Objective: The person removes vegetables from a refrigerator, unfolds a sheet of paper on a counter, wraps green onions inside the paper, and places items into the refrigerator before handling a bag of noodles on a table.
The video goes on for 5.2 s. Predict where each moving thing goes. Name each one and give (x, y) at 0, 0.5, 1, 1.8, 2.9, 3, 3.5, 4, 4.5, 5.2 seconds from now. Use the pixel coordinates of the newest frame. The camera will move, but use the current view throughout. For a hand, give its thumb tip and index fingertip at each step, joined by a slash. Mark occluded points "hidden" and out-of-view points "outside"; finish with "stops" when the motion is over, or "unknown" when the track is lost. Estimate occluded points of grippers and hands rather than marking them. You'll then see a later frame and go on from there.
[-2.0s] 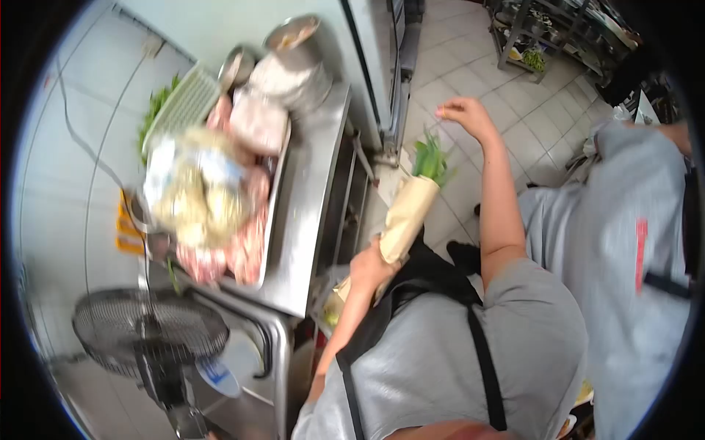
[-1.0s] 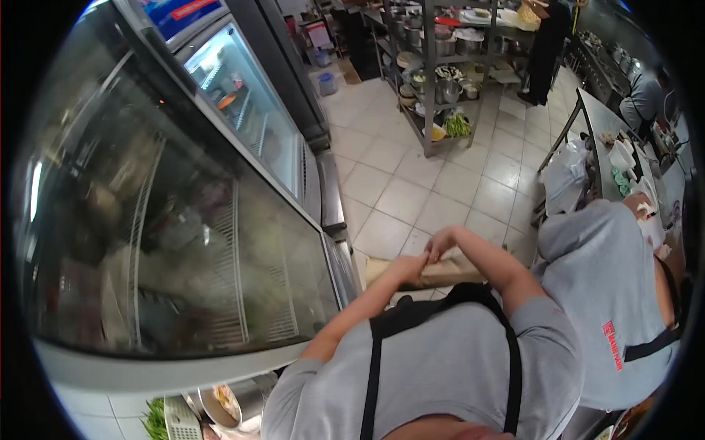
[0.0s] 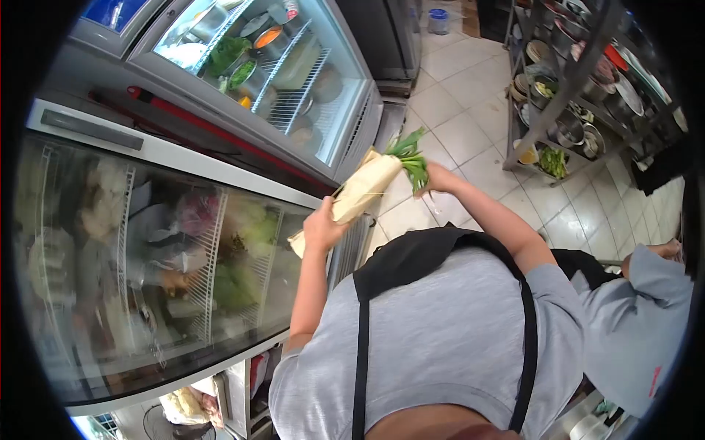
paper-wrapped green onions: (361, 191) (365, 145) (307, 128) (440, 88) (324, 289) (297, 305) (227, 318) (238, 310) hidden hidden
glass refrigerator door: (165, 258) (165, 258) (165, 258) (176, 304) outside outside outside outside outside outside
left hand: (354, 221)/(336, 205) (366, 175)/(350, 159) (324, 141)/(316, 138) (97, 138)/(85, 153) outside outside outside outside outside outside
right hand: (415, 190)/(408, 164) (376, 118)/(371, 123) (352, 126)/(353, 130) (483, 113)/(468, 88) (366, 261)/(322, 255) (332, 290)/(296, 277) (217, 317)/(215, 303) (218, 297)/(210, 284) (221, 296)/(212, 285) (272, 341)/(256, 338)

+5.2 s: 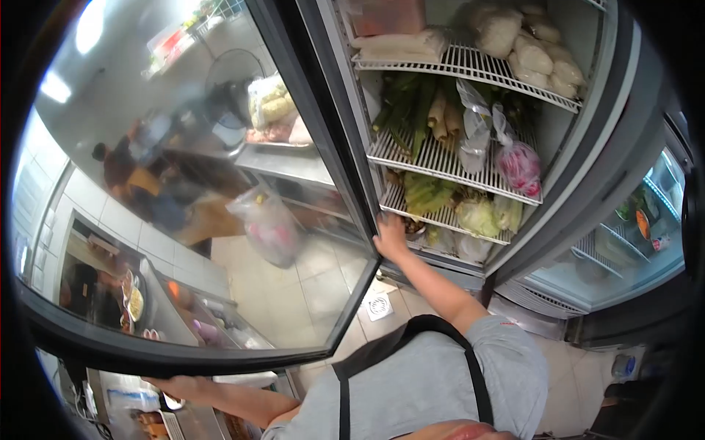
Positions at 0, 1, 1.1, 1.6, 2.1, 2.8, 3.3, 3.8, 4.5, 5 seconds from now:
glass refrigerator door: (198, 203) (227, 266) (231, 272) (240, 262) (242, 258) (234, 262) (217, 246) (257, 219) (457, 157) (457, 157)
clear plastic bag of tomatoes: hidden hidden hidden (474, 245) (452, 270) hidden hidden hidden hidden hidden

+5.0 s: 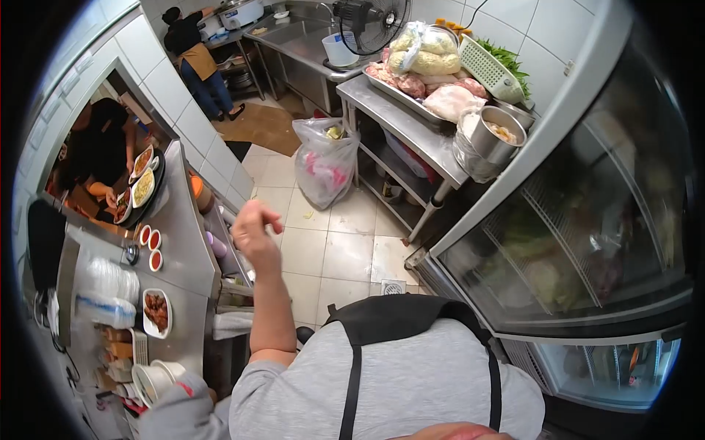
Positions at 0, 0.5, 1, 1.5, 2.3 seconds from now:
clear bag of yellow noodles: (424, 51) (424, 51) (412, 51) (409, 45) (415, 48)
left hand: (251, 207)/(274, 220) (346, 111)/(350, 127) (375, 56)/(370, 56) (379, 20)/(386, 25) (414, 29)/(414, 26)
right hand: (452, 321)/(457, 322) (408, 101)/(409, 98) (412, 18)/(414, 17) (420, 15)/(424, 21) (424, 38)/(419, 36)

